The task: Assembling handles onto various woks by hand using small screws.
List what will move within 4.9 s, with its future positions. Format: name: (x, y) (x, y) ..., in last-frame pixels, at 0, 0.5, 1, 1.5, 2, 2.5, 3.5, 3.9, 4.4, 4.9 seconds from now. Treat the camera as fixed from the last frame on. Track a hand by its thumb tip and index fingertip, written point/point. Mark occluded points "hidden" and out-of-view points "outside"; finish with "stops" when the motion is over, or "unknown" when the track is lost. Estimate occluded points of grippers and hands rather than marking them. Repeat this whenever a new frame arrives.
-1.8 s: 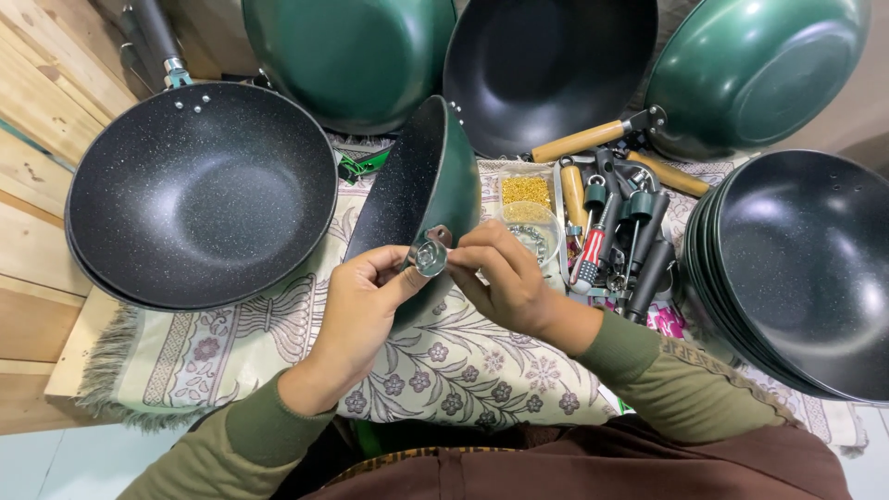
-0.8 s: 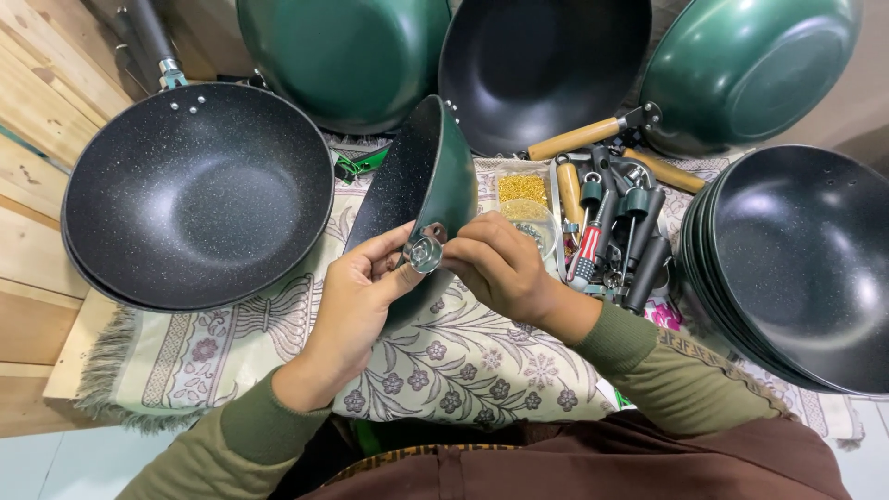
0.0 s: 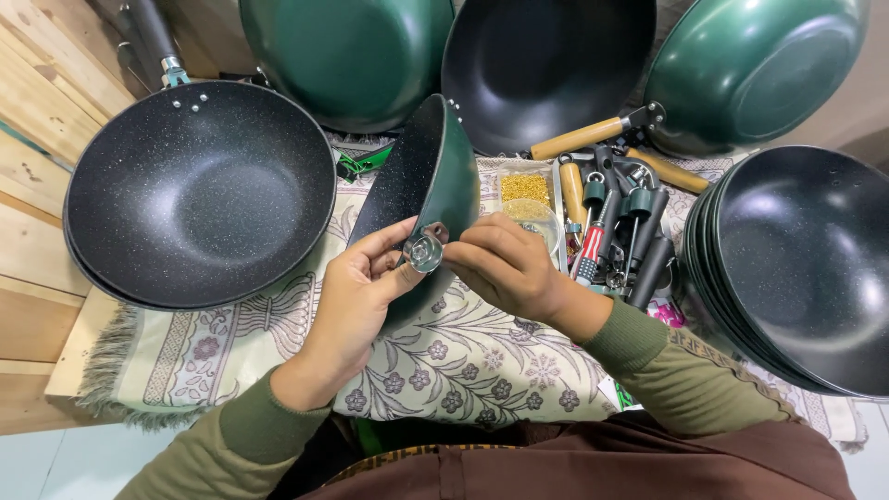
left hand: (426, 260)/(415, 223) (426, 260)/(415, 223) (432, 263)/(427, 238) (433, 265)/(426, 238) (433, 264)/(424, 238) (434, 264)/(427, 240) (436, 265)/(429, 240) stops
right hand: (448, 249)/(443, 249) (445, 251)/(445, 247) (453, 253)/(443, 255) (444, 258)/(449, 252) (451, 253)/(446, 254) (445, 257)/(450, 251) (445, 258)/(454, 258) stops

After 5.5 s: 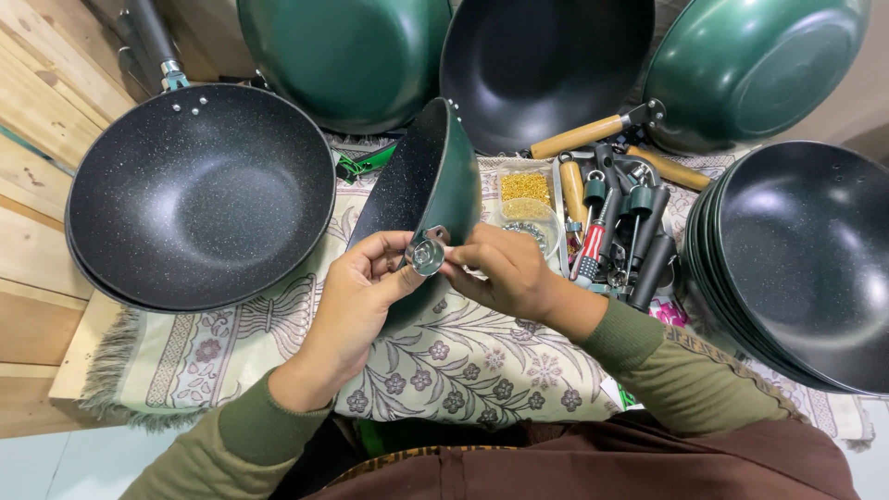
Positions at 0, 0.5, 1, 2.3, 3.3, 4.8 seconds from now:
green wok with black speckled interior: (418, 194) (419, 196) (419, 196) (406, 224) (407, 207) (413, 203)
silver metal handle bracket: (428, 253) (429, 254) (430, 255) (459, 259) (430, 230) (429, 230)
left hand: (435, 263)/(427, 242) (435, 264)/(427, 241) (433, 265)/(424, 240) (444, 293)/(435, 288) (417, 247)/(389, 291) (413, 247)/(384, 293)
right hand: (442, 259)/(449, 253) (457, 255)/(440, 252) (451, 257)/(443, 252) (456, 232)/(460, 210) (519, 217)/(514, 212) (512, 226)/(513, 228)

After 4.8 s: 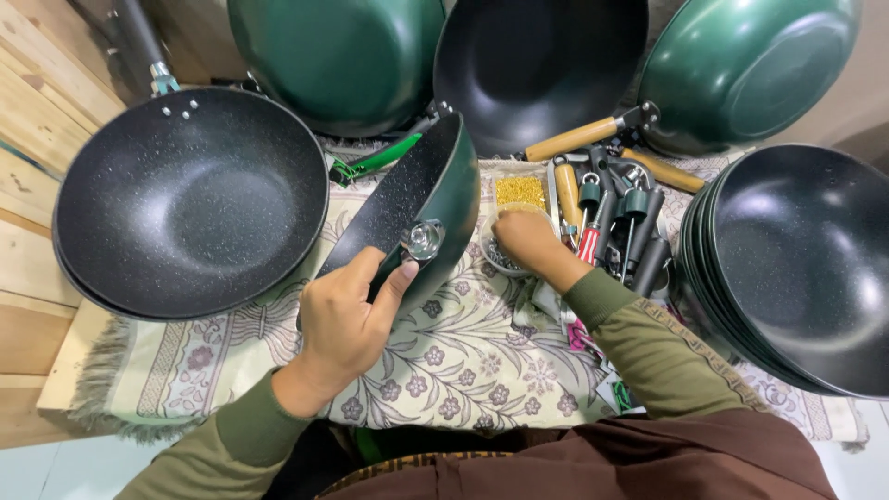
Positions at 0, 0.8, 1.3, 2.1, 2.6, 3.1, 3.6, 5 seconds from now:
green wok with black speckled interior: (408, 212) (401, 211) (399, 212) (390, 233) (392, 235) (393, 223) (402, 226) (413, 200)
left hand: (409, 256)/(380, 302) (405, 255)/(382, 302) (408, 265)/(386, 308) (408, 277)/(385, 293) (409, 277)/(386, 298) (405, 272)/(385, 287) (419, 265)/(406, 273) (428, 243)/(448, 225)
right hand: (506, 233)/(507, 235) (508, 244)/(506, 240) (504, 156)/(500, 130) (416, 234)/(411, 245) (424, 225)/(426, 239) (437, 218)/(428, 228) (424, 226)/(419, 222) (508, 243)/(505, 244)

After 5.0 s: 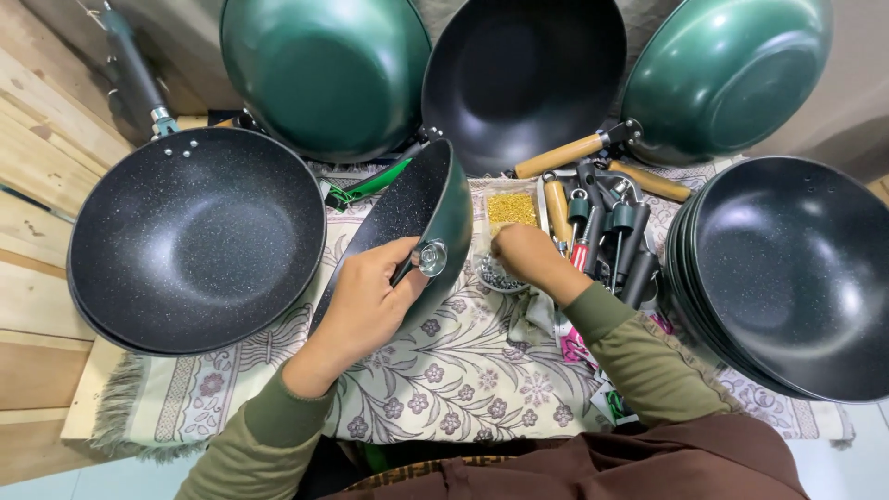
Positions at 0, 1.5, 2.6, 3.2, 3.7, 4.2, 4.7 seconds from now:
right hand: (502, 257)/(499, 258) (454, 238)/(450, 224) (439, 248)/(438, 246) (437, 248)/(436, 251) (441, 247)/(435, 248) stops

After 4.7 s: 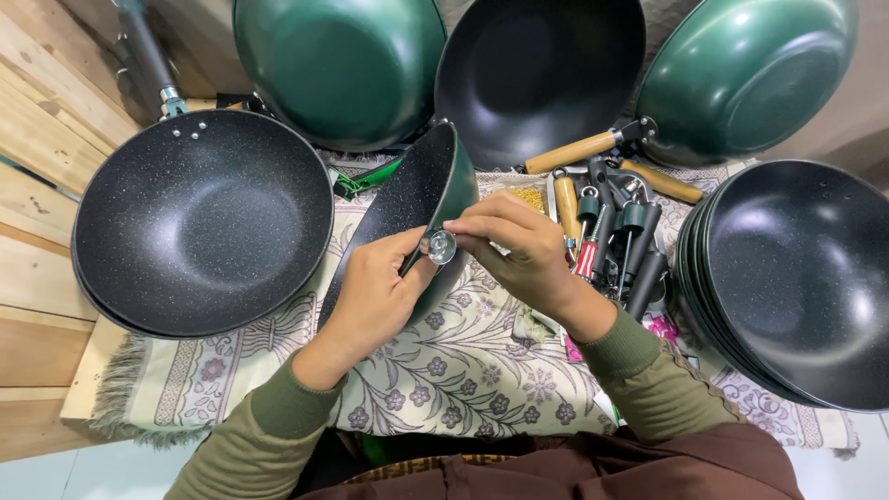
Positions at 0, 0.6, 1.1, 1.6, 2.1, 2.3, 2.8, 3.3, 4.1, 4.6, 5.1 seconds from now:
right hand: (454, 226)/(450, 226) (452, 226)/(455, 230) (477, 218)/(454, 227) (480, 223)/(452, 229) (479, 225)/(449, 225) (474, 223)/(447, 223) (459, 220)/(447, 228) (455, 225)/(450, 225) stops

